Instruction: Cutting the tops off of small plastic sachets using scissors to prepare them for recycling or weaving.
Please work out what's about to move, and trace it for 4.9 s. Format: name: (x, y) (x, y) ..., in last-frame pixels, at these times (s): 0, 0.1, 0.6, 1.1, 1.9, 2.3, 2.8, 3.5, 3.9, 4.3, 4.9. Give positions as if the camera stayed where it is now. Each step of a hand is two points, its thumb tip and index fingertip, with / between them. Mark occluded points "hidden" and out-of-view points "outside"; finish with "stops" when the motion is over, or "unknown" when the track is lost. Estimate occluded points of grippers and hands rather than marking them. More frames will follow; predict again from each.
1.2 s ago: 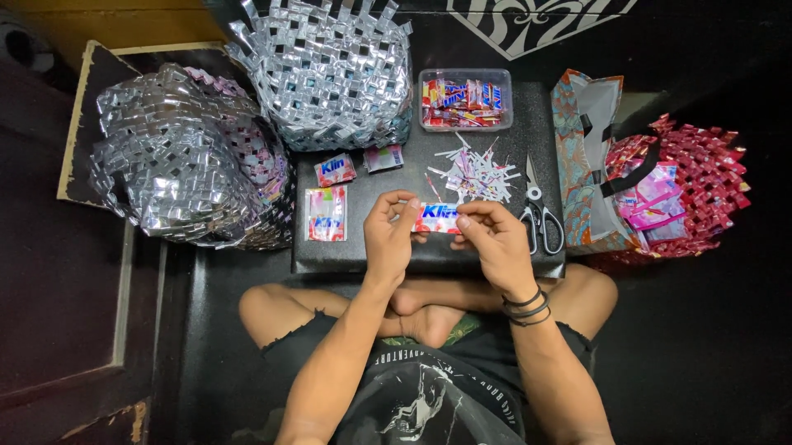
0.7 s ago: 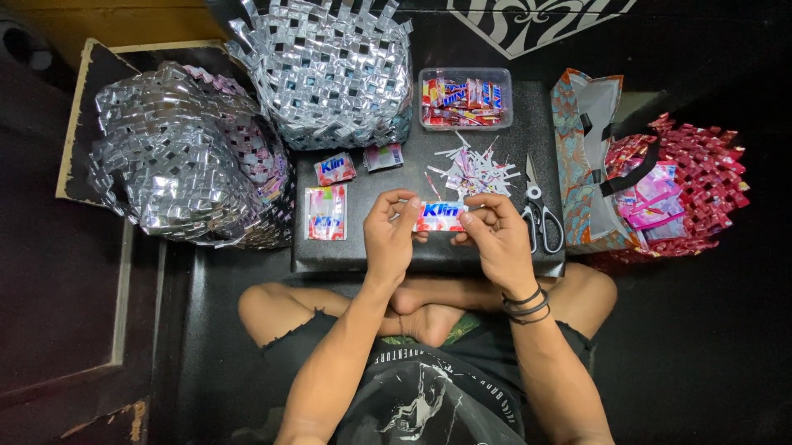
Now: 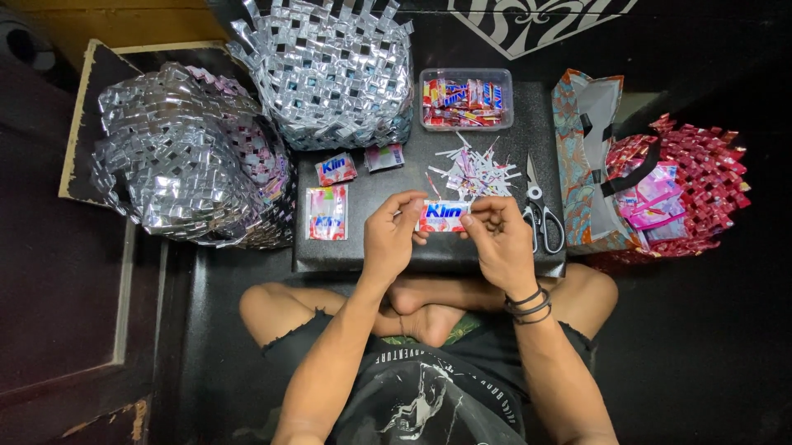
folded red and white Klin sachet: (444, 216) (443, 216) (442, 215) (440, 215) (445, 220) (445, 221) (444, 222) (438, 237) stops
left hand: (418, 203)/(422, 197) (431, 208)/(426, 194) (440, 216)/(433, 198) (438, 215)/(431, 198) (442, 220)/(436, 215) (444, 221)/(438, 216) (444, 225)/(434, 212) (445, 229)/(444, 222) (448, 230)/(448, 218) (443, 228)/(444, 223) (442, 223)/(443, 219)
right hand: (469, 217)/(476, 206) (467, 215)/(477, 204) (468, 214)/(477, 203) (468, 212)/(474, 202) (471, 221)/(482, 211) (463, 224)/(466, 213) (463, 221)/(463, 220) (456, 232)/(457, 232) (455, 231)/(456, 233) (454, 233)/(451, 234) (450, 232)/(447, 233)

